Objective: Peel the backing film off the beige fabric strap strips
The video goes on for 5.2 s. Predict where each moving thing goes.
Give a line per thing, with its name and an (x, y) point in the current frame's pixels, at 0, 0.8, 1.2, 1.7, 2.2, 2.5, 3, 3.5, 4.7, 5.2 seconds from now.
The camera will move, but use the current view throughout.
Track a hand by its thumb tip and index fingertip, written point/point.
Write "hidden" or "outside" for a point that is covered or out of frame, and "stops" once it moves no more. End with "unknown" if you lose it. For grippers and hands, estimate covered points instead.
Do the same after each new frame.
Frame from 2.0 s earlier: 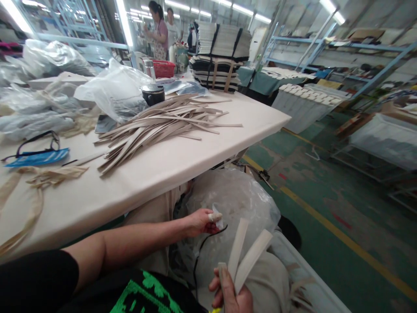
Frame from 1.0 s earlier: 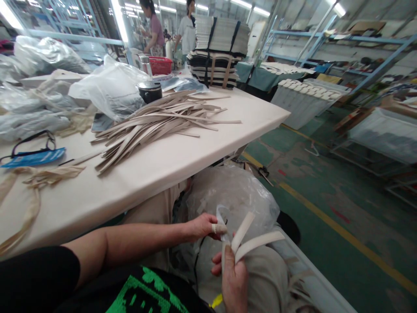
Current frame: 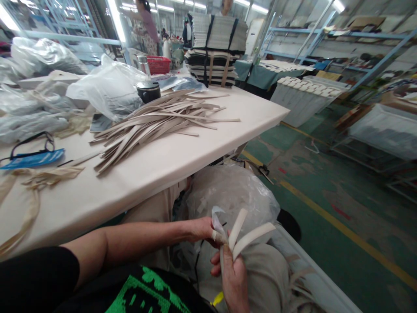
bunch of beige fabric strap strips: (235, 244) (235, 250) (239, 249) (237, 248) (235, 247) (237, 247) (238, 247) (237, 247) (240, 247) (244, 250)
translucent backing film: (218, 222) (215, 217) (217, 214) (215, 214) (216, 214) (215, 213) (215, 212) (223, 232) (220, 251) (227, 244)
left hand: (226, 246)/(224, 243) (225, 232)/(224, 234) (226, 227)/(226, 228) (226, 227)/(223, 231) (227, 229)/(228, 229) (227, 230)/(229, 228) (223, 214)/(226, 228) (229, 251)/(222, 264) (220, 276)/(214, 259) (229, 253)/(225, 261)
right hand: (227, 244)/(226, 236) (229, 260)/(227, 278) (234, 256)/(229, 277) (232, 255)/(228, 274) (229, 253)/(226, 271) (231, 252)/(227, 268) (233, 253)/(229, 272) (229, 251)/(226, 275) (230, 245)/(225, 242) (233, 245)/(229, 245)

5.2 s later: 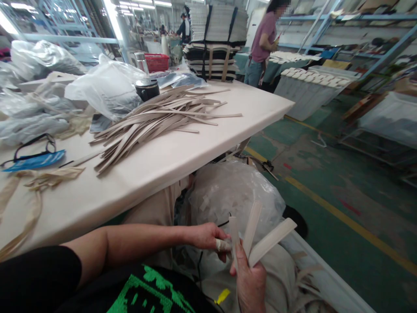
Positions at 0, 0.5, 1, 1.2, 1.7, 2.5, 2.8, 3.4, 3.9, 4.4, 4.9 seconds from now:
bunch of beige fabric strap strips: (248, 248) (251, 250) (250, 249) (250, 250) (251, 250) (256, 253) (259, 254) (256, 253) stops
translucent backing film: (229, 243) (230, 244) hidden hidden hidden (231, 250) (231, 231) (230, 228) (225, 217) stops
left hand: (232, 251)/(228, 259) (229, 250)/(228, 256) (225, 263)/(217, 255) (224, 263)/(221, 258) (224, 266)/(216, 259) (228, 264)/(223, 261) (234, 243)/(227, 250) (234, 242)/(229, 248) (231, 224)/(229, 234) (231, 226)/(230, 235) (232, 228)/(229, 236)
right hand: (236, 243)/(232, 243) (240, 243)/(237, 241) (239, 243)/(235, 241) (240, 243)/(236, 241) (241, 243)/(236, 241) (245, 242)/(241, 241) (249, 244)/(243, 240) (245, 243)/(238, 245) (245, 245)/(237, 248) (243, 244)/(235, 249) (241, 244)/(234, 249)

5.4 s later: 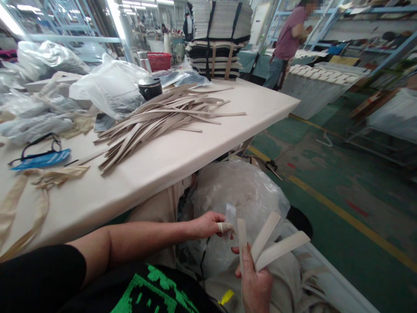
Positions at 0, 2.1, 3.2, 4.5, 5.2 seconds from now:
bunch of beige fabric strap strips: (256, 253) (242, 247) (247, 247) (249, 235) (248, 242)
translucent backing film: (231, 218) (220, 205) (221, 210) (220, 213) (216, 201)
left hand: (236, 229)/(232, 237) (224, 202)/(225, 209) (229, 216)/(228, 218) (233, 222)/(229, 226) (225, 202)/(222, 208)
right hand: (244, 246)/(237, 250) (230, 254)/(227, 272) (236, 251)/(233, 266) (233, 233)/(232, 239) (236, 244)/(231, 258)

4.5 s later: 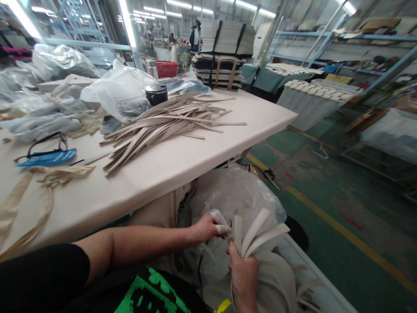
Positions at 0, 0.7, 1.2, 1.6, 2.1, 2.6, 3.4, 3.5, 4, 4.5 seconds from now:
bunch of beige fabric strap strips: (247, 243) (246, 249) (242, 246) (251, 250) (244, 246) (246, 248) (244, 252) (244, 251) (244, 251) (252, 254)
translucent backing film: (220, 220) (216, 207) (214, 211) (213, 209) (215, 209) (223, 214) (222, 213) stops
left hand: (232, 229)/(227, 233) (225, 208)/(221, 215) (228, 218)/(225, 223) (226, 212)/(224, 219) (227, 212)/(223, 219) (231, 225)/(228, 228) (226, 213)/(228, 221) (226, 213)/(228, 222) (227, 215)/(231, 226) (227, 216)/(226, 225)
right hand: (231, 240)/(230, 246) (234, 251)/(229, 265) (232, 251)/(227, 266) (238, 252)/(233, 266) (233, 252)/(228, 268) (235, 253)/(230, 270) (231, 256)/(228, 273) (231, 255)/(228, 274) (230, 254)/(228, 272) (237, 254)/(233, 267)

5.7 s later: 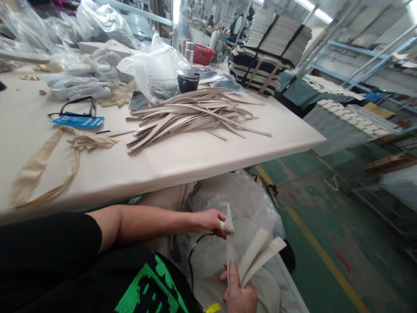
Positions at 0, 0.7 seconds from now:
bunch of beige fabric strap strips: (245, 264) (244, 250)
right hand: (233, 262)/(223, 276) (234, 248)/(226, 262)

